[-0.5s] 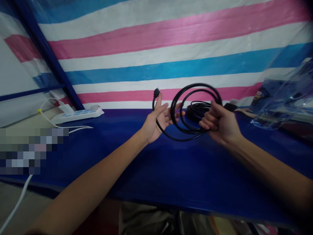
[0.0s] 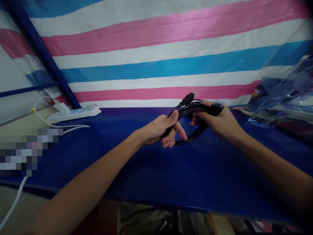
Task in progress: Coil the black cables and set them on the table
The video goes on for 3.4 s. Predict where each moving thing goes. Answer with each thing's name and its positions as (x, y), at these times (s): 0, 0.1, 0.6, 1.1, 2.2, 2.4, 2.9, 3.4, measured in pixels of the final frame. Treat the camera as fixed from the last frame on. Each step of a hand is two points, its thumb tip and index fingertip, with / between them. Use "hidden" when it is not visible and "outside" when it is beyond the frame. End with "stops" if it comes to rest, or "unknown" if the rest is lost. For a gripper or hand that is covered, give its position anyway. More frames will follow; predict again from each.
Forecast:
black cable with plug ends: (190, 123) (188, 123) (205, 105) (185, 125) (194, 117) (184, 120) (184, 125) (187, 127)
left hand: (180, 107)/(185, 137) (180, 108)/(188, 137) (175, 108)/(179, 108) (167, 100)/(183, 108) (190, 115)/(181, 123) (170, 99)/(164, 122) (178, 104)/(164, 123) (175, 114)/(165, 135)
right hand: (191, 109)/(196, 116) (191, 110)/(193, 115) (217, 94)/(218, 102) (189, 113)/(191, 117) (201, 105)/(199, 108) (190, 110)/(191, 115) (186, 117)/(187, 118) (187, 125)/(192, 129)

